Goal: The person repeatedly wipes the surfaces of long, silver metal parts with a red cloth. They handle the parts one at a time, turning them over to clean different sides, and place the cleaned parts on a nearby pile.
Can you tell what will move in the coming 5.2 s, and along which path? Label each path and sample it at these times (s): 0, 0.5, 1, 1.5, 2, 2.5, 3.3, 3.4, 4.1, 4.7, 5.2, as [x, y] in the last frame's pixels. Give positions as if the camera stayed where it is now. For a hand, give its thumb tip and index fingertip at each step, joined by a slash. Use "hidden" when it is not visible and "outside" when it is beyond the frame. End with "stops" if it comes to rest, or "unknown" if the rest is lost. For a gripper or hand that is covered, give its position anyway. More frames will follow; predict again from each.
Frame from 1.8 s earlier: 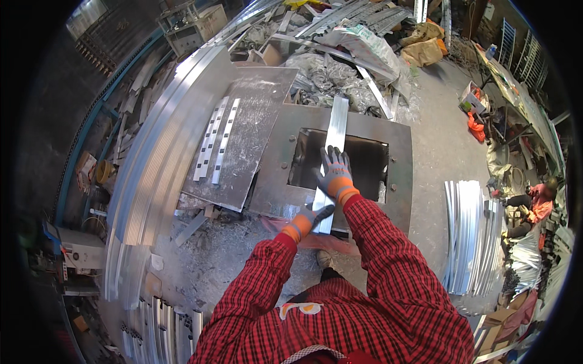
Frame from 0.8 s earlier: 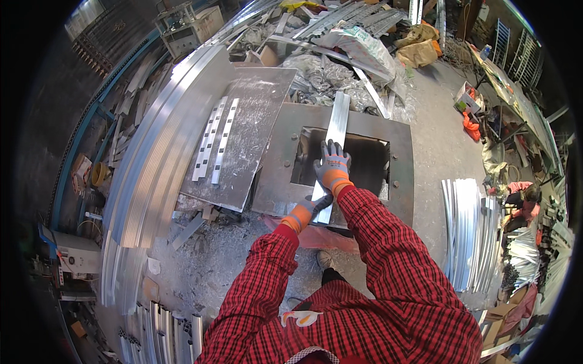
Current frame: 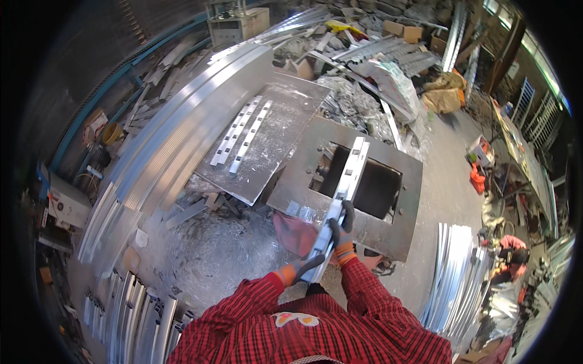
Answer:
pair of silver metal tubes with square holes: [338, 207] [348, 194] [338, 218] [345, 201] [338, 220] [349, 186] [344, 202] [352, 187] [337, 228] [341, 222] [349, 186]
left hand: [320, 266]/[323, 258] [342, 245]/[334, 239] [326, 276]/[318, 267] [335, 253]/[329, 249] [326, 278]/[322, 271] [343, 230]/[333, 224] [334, 251]/[333, 254] [344, 233]/[337, 228] [316, 292]/[315, 281] [323, 267]/[320, 261] [342, 233]/[329, 226]
right hand: [331, 222]/[344, 203] [334, 204]/[356, 187] [318, 240]/[337, 224] [329, 216]/[351, 200] [334, 237]/[328, 235] [332, 191]/[348, 173] [340, 214]/[349, 200] [343, 195]/[352, 184] [316, 256]/[335, 244] [337, 242]/[347, 233] [344, 189]/[358, 175]

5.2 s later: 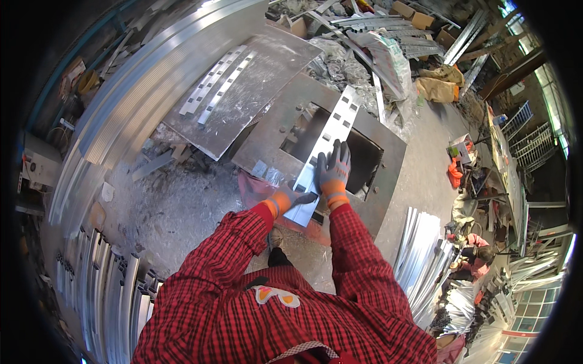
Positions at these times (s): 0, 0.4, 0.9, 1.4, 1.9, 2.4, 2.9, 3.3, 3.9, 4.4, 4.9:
pair of silver metal tubes with square holes: [326, 154] [296, 193] [322, 150] [310, 170] [298, 191] [301, 184] [328, 144] [301, 184] [273, 193] [209, 155] [310, 176]
left hand: [312, 202]/[299, 193] [270, 258]/[262, 242] [299, 197]/[290, 187] [280, 230]/[274, 220] [257, 255]/[268, 245] [278, 239]/[276, 215] [309, 189]/[304, 180] [270, 245]/[265, 233] [237, 262]/[242, 244] [195, 207]/[210, 196] [253, 249]/[254, 225]
right hand: [321, 156]/[338, 144] [272, 206]/[291, 184] [305, 144]/[320, 129] [291, 177]/[305, 163] [286, 214]/[301, 199] [289, 211]/[300, 200] [306, 145]/[323, 129] [269, 207]/[286, 186] [302, 183]/[277, 176] [250, 226]/[253, 161] [288, 201]/[271, 198]

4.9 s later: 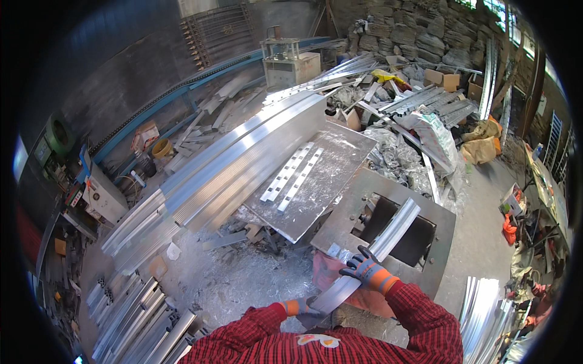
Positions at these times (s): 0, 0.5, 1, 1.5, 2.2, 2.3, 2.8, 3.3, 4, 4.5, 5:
pair of silver metal tubes with square holes: [375, 254] [390, 231] [369, 270] [384, 227] [367, 264] [373, 252] [384, 233] [371, 261] [385, 234] [359, 276] [384, 225]
left hand: [321, 316]/[323, 298] [381, 263]/[374, 267] [338, 326]/[334, 316] [365, 267]/[361, 269] [329, 321]/[330, 314] [340, 308]/[343, 302] [362, 283]/[362, 275] [339, 324]/[335, 313] [371, 274]/[364, 273] [328, 332]/[328, 323] [362, 270]/[373, 261]
right hand: [356, 275]/[343, 272] [390, 226]/[388, 215] [343, 284]/[350, 267] [374, 222]/[386, 206] [354, 271]/[372, 257] [367, 256]/[383, 244] [367, 238]/[379, 240] [350, 285]/[370, 275] [372, 232]/[385, 216] [337, 291]/[346, 276] [373, 226]/[390, 216]

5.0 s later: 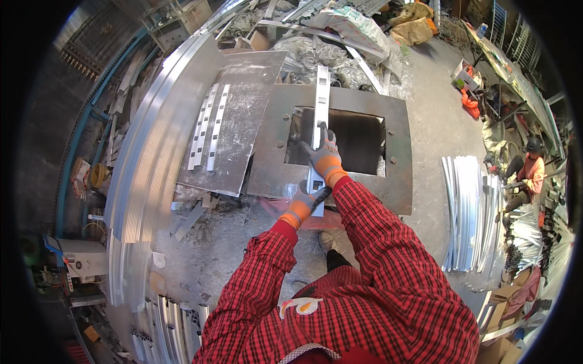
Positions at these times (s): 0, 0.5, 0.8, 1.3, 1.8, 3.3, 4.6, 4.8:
pair of silver metal tubes with square holes: [320, 139] [319, 191] [317, 192] [324, 185] [326, 164] [303, 202] [240, 158] [242, 149]
left hand: [318, 197]/[325, 182] [324, 270]/[319, 253] [312, 257]/[310, 246] [320, 238]/[317, 237] [324, 222]/[322, 215] [294, 271]/[286, 260] [233, 193]/[231, 190] [232, 190]/[221, 184]
right hand: [307, 145]/[324, 126] [304, 227]/[321, 203] [308, 217]/[327, 191] [325, 196]/[339, 178] [317, 156]/[329, 136] [288, 211]/[290, 192] [227, 173]/[244, 166] [230, 163]/[252, 150]

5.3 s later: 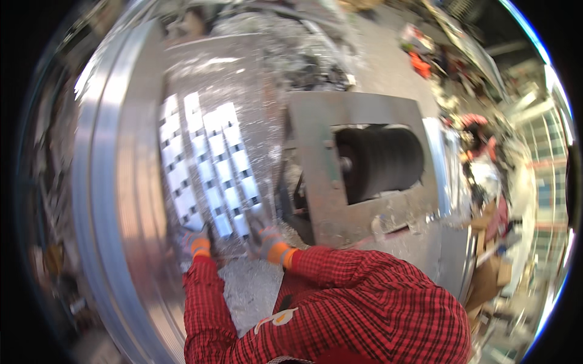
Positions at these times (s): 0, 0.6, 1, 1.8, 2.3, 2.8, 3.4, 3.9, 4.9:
pair of silver metal tubes with square holes: [237, 171] [255, 194] stops
pair of silver metal tubes with square holes: [178, 164] [208, 209] [306, 274] [401, 253] [398, 216] [398, 202] [396, 254] [391, 172] [385, 172]
left hand: [210, 226]/[191, 228] [222, 278]/[218, 270] [298, 333]/[270, 316] [366, 310]/[361, 298] [391, 264]/[382, 254] [399, 249]/[372, 241] [382, 296]/[363, 287] [400, 222]/[376, 212] [399, 221]/[376, 214]
right hand: [250, 245]/[256, 227] [232, 254]/[232, 230] [295, 299]/[285, 274] [376, 278]/[378, 254] [382, 230]/[379, 214] [383, 203]/[385, 175] [375, 264]/[376, 245] [378, 169]/[381, 148] [375, 184]/[383, 164]

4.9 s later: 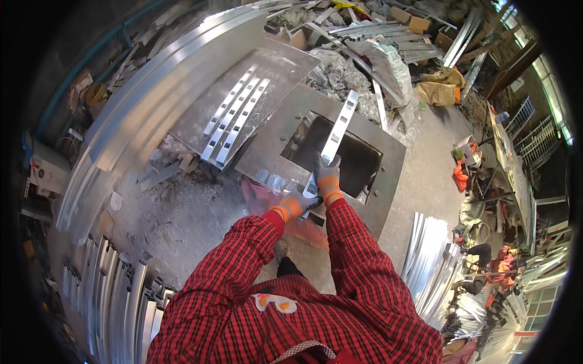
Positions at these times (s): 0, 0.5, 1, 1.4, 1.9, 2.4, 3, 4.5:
pair of silver metal tubes with square holes: [329, 153] [304, 203] [323, 148] [311, 181] [311, 189] [317, 171] [303, 199] [295, 205]
left hand: [321, 202]/[308, 192] [278, 277]/[266, 259] [312, 199]/[298, 188] [291, 245]/[279, 224] [284, 254]/[284, 241] [302, 233]/[294, 212] [262, 236]/[272, 245] [265, 268]/[259, 256]
right hand: [315, 156]/[336, 156] [280, 232]/[294, 223] [318, 157]/[336, 145] [291, 191]/[308, 171] [300, 198]/[321, 183] [298, 182]/[311, 185] [295, 214]/[305, 204] [264, 230]/[279, 208]

